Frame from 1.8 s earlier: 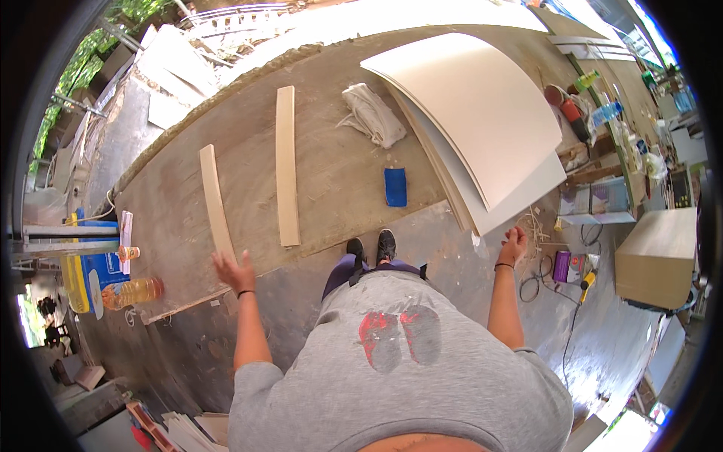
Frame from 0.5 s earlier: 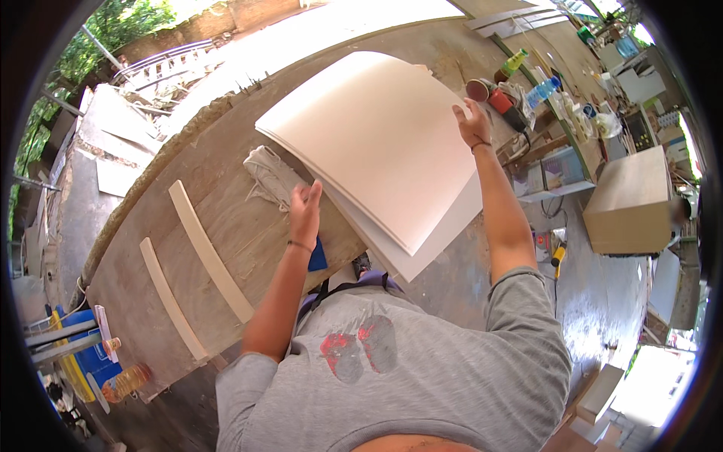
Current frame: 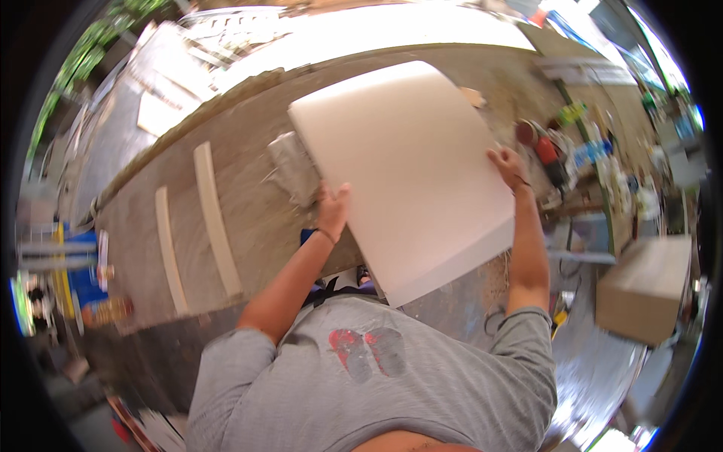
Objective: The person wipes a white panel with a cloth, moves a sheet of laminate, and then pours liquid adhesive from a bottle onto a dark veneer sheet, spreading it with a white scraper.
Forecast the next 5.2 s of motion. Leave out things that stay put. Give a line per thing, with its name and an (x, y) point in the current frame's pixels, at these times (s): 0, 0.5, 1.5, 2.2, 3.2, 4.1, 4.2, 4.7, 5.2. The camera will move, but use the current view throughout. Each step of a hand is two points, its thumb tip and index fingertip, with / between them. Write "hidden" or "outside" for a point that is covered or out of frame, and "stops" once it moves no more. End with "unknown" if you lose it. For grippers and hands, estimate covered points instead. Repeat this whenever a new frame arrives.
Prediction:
laminate sheet, cream face and dark back: (412, 169) (415, 162) (407, 154) (408, 156) (299, 150) (193, 270) (196, 263) (190, 264) (183, 256)
stack of white panels: (427, 203) (433, 189) (424, 180) (426, 181) (331, 171) (207, 268) (211, 261) (201, 265) (194, 259)
left hand: (346, 187)/(331, 178) (353, 181)/(356, 187) (316, 169)/(345, 158) (311, 166)/(342, 160) (218, 229)/(248, 200) (194, 339)/(194, 310) (194, 333)/(196, 304) (195, 337)/(203, 310) (169, 328)/(173, 305)
right hand: (488, 152)/(500, 161) (493, 146)/(485, 159) (494, 142)/(479, 153) (487, 138)/(477, 152) (397, 88)/(391, 107) (179, 194)/(196, 184) (183, 184)/(199, 176) (179, 182)/(194, 168) (261, 229)/(278, 211)

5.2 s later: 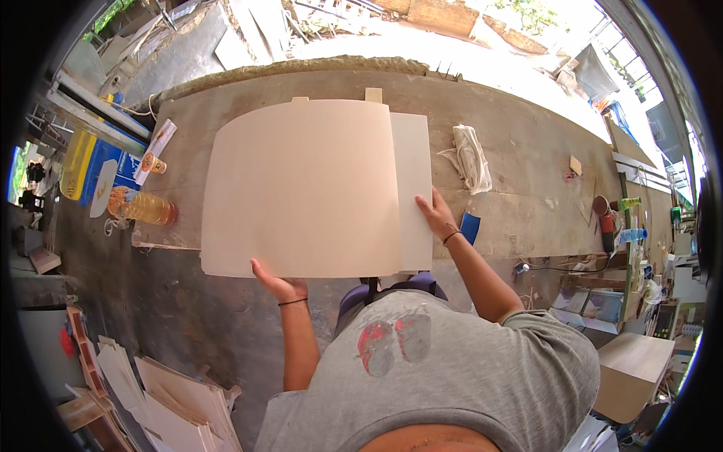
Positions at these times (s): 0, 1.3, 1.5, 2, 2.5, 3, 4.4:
laminate sheet, cream face and dark back: (307, 183) (297, 184) (285, 186) (253, 123) (233, 116) (292, 127) (327, 173)
stack of white panels: (356, 190) (292, 218) stops
left hand: (251, 260)/(264, 235) (221, 257)/(215, 240) (208, 256)/(205, 243) (147, 178)/(145, 176) (111, 114)/(101, 118) (161, 116)/(174, 111) (226, 169)/(220, 170)
right hand: (416, 195)/(426, 186) (391, 258)/(391, 232) (390, 259)/(389, 235) (439, 136)/(441, 131) (522, 74)/(525, 37) (567, 68)/(575, 47) (436, 176)/(447, 159)

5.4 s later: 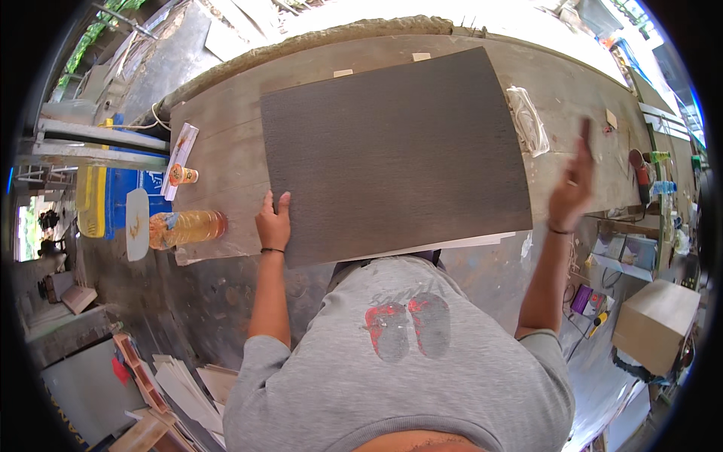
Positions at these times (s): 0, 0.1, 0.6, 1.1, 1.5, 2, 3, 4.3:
laminate sheet, cream face and dark back: (395, 153) (389, 157) (373, 166) (380, 161) (377, 162) (375, 161) (381, 162) (394, 169)
blue brush: (586, 138) (440, 105) (451, 101) (334, 99) (488, 88) (460, 165) (298, 231) (555, 160)
left hand: (287, 192)/(270, 192) (286, 194)/(273, 191) (293, 196)/(287, 191) (291, 198)/(285, 194) (288, 196)/(283, 191) (289, 189)/(289, 188) (280, 189)/(287, 183) (205, 229)/(174, 252)
right hand: (566, 159)/(573, 134) (432, 152)/(427, 124) (422, 114)/(433, 99) (321, 129)/(327, 108) (452, 87)/(476, 77) (402, 192)/(425, 166) (311, 264)/(302, 255) (583, 134)/(583, 126)

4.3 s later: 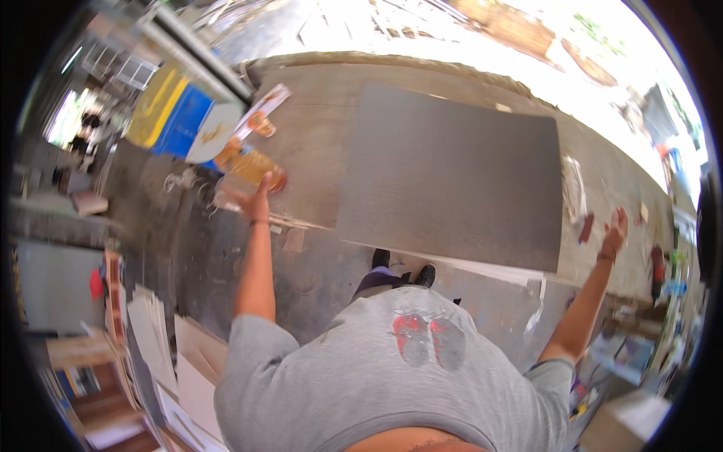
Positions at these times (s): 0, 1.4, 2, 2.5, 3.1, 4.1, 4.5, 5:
plastic bottle of amber adhesive: (251, 166) (437, 155) (382, 76) (396, 65) (404, 57) (356, 89) (364, 90) (268, 152)
white glue-stained scraper: (215, 132) (528, 159) (618, 259) (609, 277) (593, 281) (592, 210) (474, 120) (511, 158)
left hand: (268, 176)/(226, 185) (417, 180)/(456, 117) (396, 128)/(416, 89) (405, 118)/(412, 94) (414, 106)/(443, 78) (361, 115)/(364, 52) (378, 119)/(358, 54) (290, 151)/(251, 141)
right hand: (616, 213)/(619, 207) (575, 193)/(566, 186) (611, 281)/(617, 266) (595, 296)/(605, 285) (589, 294)/(590, 278) (597, 216)/(602, 196) (487, 113)/(497, 98) (514, 161)/(524, 146)

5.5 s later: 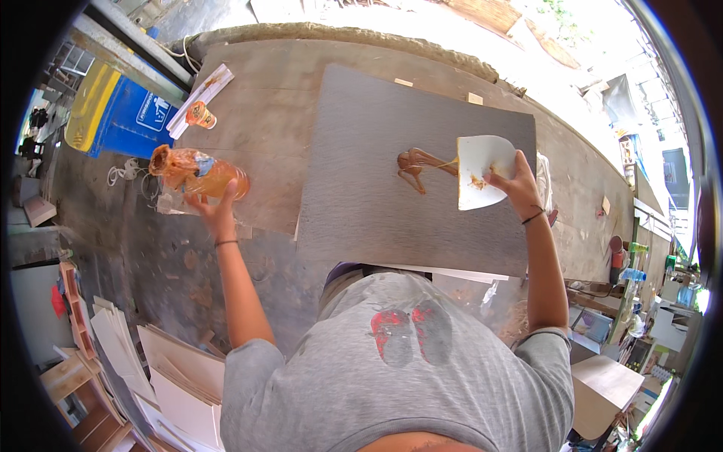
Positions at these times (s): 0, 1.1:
left hand: (231, 182)/(187, 186) (304, 184)/(293, 191)
right hand: (485, 175)/(498, 159) (486, 185)/(496, 173)

